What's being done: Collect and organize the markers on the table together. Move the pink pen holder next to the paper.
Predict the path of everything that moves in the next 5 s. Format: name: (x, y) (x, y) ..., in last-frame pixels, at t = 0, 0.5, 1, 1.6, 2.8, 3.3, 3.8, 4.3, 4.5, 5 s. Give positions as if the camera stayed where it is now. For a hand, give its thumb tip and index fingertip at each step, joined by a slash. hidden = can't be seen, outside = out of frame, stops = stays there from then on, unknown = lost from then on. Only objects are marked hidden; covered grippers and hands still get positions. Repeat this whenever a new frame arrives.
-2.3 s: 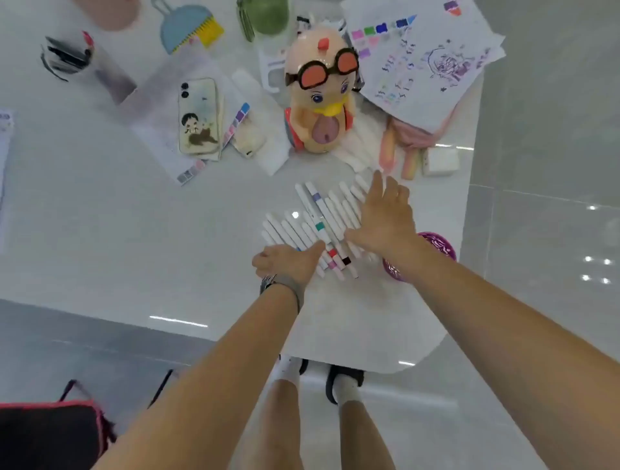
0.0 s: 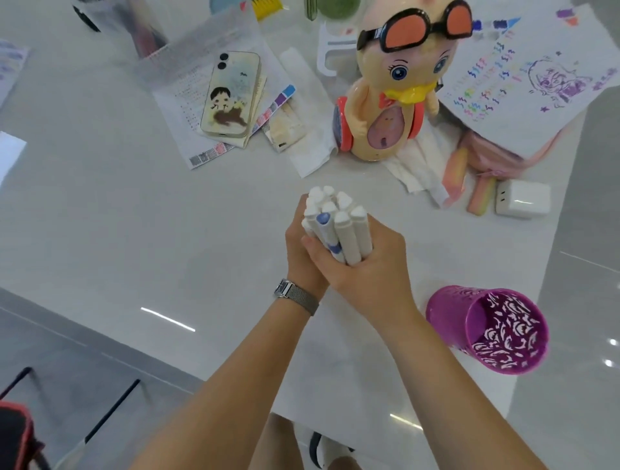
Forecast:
bunch of white markers: (323, 205) (246, 260) hidden hidden outside (8, 111) (14, 112) stops
bunch of white markers: (344, 231) (469, 302) hidden hidden (46, 125) (56, 119) (60, 129) stops
white marker with black band: hidden (275, 291) hidden hidden outside (6, 150) outside outside stops
white marker with red band: hidden (256, 306) hidden hidden outside outside (16, 115) stops
white marker with green band: hidden hidden hidden hidden hidden (19, 93) (27, 74) stops
left hand: (359, 218)/(332, 225) (299, 220)/(281, 217) unknown
right hand: (304, 236)/(319, 226) (413, 277)/(436, 277) unknown

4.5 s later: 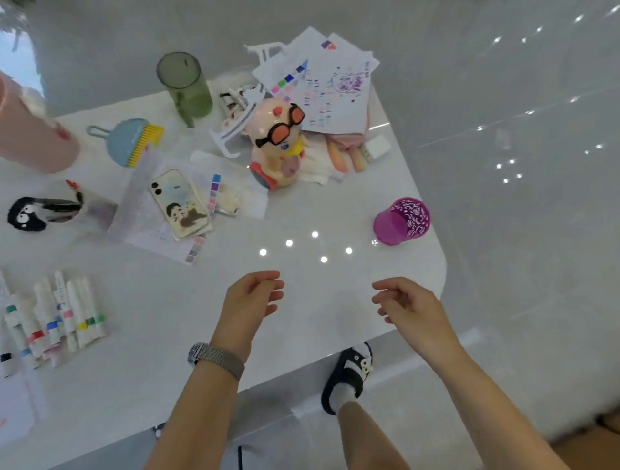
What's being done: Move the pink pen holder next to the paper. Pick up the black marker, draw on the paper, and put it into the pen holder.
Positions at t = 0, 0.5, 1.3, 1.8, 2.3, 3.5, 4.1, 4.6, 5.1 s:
pink perforated pen holder: (402, 221) (402, 221) (413, 223) outside hidden hidden outside outside outside
left hand: (271, 281)/(282, 274) (372, 252)/(382, 246) (466, 250)/(420, 173) unknown
right hand: (388, 303)/(371, 288) (413, 224)/(432, 206) (453, 207)/(438, 208) unknown

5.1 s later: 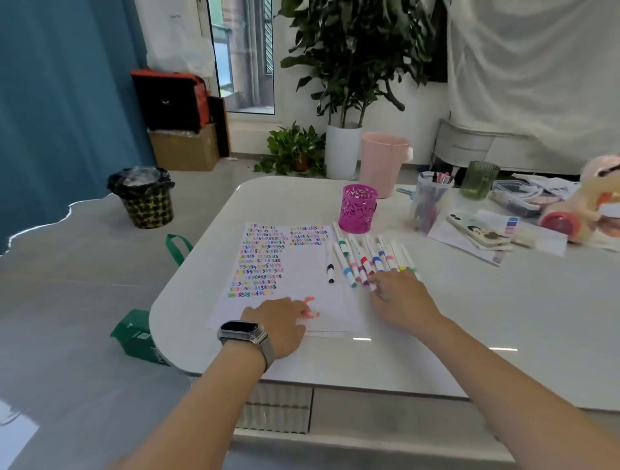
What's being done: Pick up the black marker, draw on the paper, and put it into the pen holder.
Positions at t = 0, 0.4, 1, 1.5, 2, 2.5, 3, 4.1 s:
white marker with black band: (330, 262) (330, 262) (322, 271) (368, 251) (351, 280) (356, 284) (444, 264) (333, 245)
paper with colorful squiggles: (288, 276) (288, 276) (293, 296) (298, 313) (301, 318) stops
left hand: (304, 321)/(309, 302) (312, 312)/(304, 312) (295, 308)/(307, 293) (313, 331)/(301, 315) (317, 296)/(307, 308) (349, 297)/(331, 320) (344, 323)/(320, 349) (305, 329)/(266, 328)
right hand: (374, 289)/(367, 282) (353, 265)/(362, 259) (340, 274)/(350, 272) (358, 250)/(341, 264) (319, 267)/(319, 290) (337, 276)/(344, 284) (435, 251)/(448, 257) (300, 243)/(312, 254)

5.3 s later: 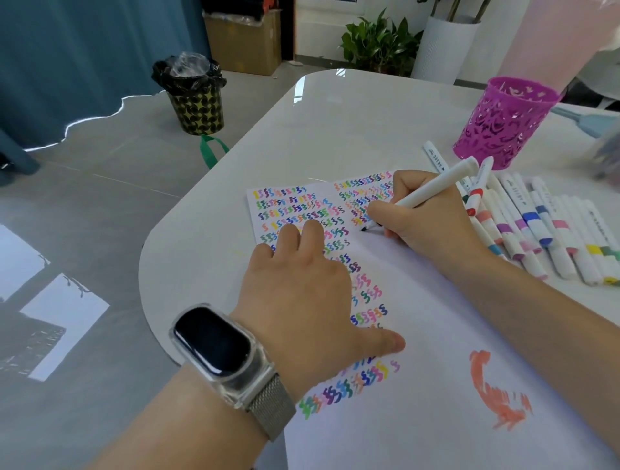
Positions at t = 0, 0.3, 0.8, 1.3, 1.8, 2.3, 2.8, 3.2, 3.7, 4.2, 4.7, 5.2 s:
pink perforated pen holder: (505, 123) (505, 123) (505, 123) (505, 123) (505, 123) (505, 123) (505, 123) (505, 123) (505, 123) (505, 123) (493, 50) (391, 126)
white marker with black band: (421, 194) (423, 192) (538, 161) outside outside (618, 235) (545, 258) (535, 266) (440, 236) (573, 67) (594, 21) (442, 83)
left hand: (406, 333)/(331, 299) (406, 337)/(332, 298) (424, 284)/(341, 276) (444, 239)/(439, 251) (464, 249)/(460, 250) (480, 256)/(495, 268) (500, 280)/(442, 298) (480, 289)/(454, 326) (453, 237)/(440, 268) (395, 308)/(358, 237) (396, 313)/(361, 237) (391, 319)/(361, 242)
right hand: (368, 209)/(405, 212) (370, 210)/(409, 209) (451, 143)/(479, 168) (542, 198)/(544, 217) (527, 199)/(582, 238) (520, 192)/(616, 249) (454, 226)/(522, 268) (441, 236)/(502, 278) (421, 250)/(405, 225) (552, 76)/(562, 77) (504, 53)/(508, 46) (397, 128)/(406, 119)

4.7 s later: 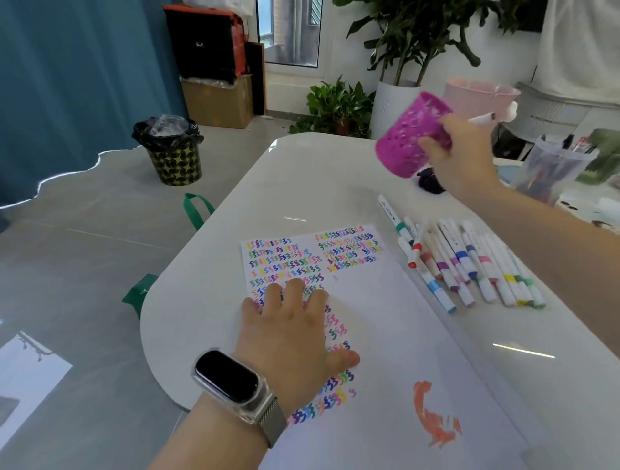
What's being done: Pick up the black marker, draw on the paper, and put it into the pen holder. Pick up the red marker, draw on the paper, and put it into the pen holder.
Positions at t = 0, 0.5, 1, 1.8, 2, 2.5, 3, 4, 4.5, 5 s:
pink perforated pen holder: (415, 136) (347, 191) stops
white marker with black band: (475, 121) (381, 161) (373, 169) stops
white marker with red band: (416, 246) (416, 246) (427, 236) (440, 310) (437, 308) (437, 249) (398, 270) (429, 252) (445, 263) (447, 291)
left hand: (361, 344)/(330, 282) (357, 350)/(330, 286) (356, 348)/(334, 291) (387, 288)/(364, 299) (385, 327)/(362, 348) (353, 343)/(314, 310) (349, 350)/(304, 340) (340, 313)/(310, 319) (353, 275)/(338, 297) (403, 300)/(380, 307)
right hand: (422, 138)/(426, 132) (352, 192)/(358, 184) (425, 248)/(440, 248) (416, 204)/(452, 265) (436, 219)/(478, 260) (391, 222)/(370, 240) (354, 264)/(375, 281) (373, 232)/(382, 250) (400, 244)/(398, 264) (405, 271)/(397, 277)

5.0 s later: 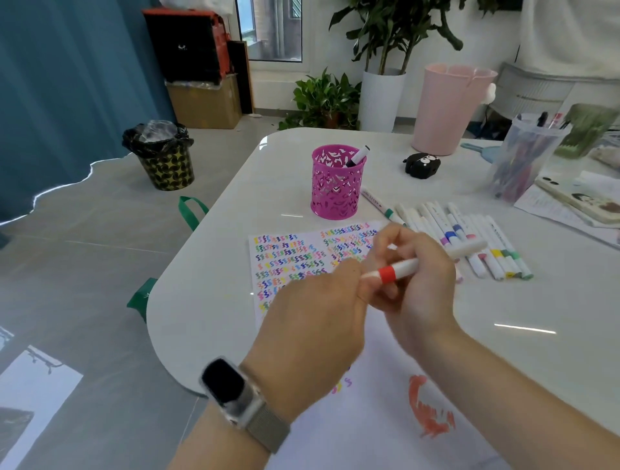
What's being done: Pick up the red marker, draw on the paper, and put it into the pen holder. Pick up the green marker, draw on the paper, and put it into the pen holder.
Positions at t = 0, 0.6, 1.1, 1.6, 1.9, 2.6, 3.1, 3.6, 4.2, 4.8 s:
white marker with red band: (421, 263) (351, 223) (366, 120) (342, 162) stops
white marker with green band: (382, 208) (382, 208) (382, 208) (378, 207) (396, 163) (393, 270) (395, 257) (492, 211) (392, 252) (387, 257)
left hand: (384, 274)/(368, 285) (331, 233)/(332, 276) (310, 295)/(292, 278) (308, 291)/(288, 282) (308, 287)/(288, 270) (374, 288)/(345, 307) (390, 257)/(363, 299) (293, 265)/(262, 322) (299, 344)/(268, 330) (298, 355)/(276, 324)
right hand: (388, 250)/(380, 256) (339, 251)/(336, 195) (361, 114)/(386, 77) (379, 209)/(395, 210) (402, 170)/(408, 177) (410, 195)/(443, 243) (391, 196)/(431, 219) (514, 199)/(537, 207) (347, 248)/(365, 260) (354, 251)/(375, 266)

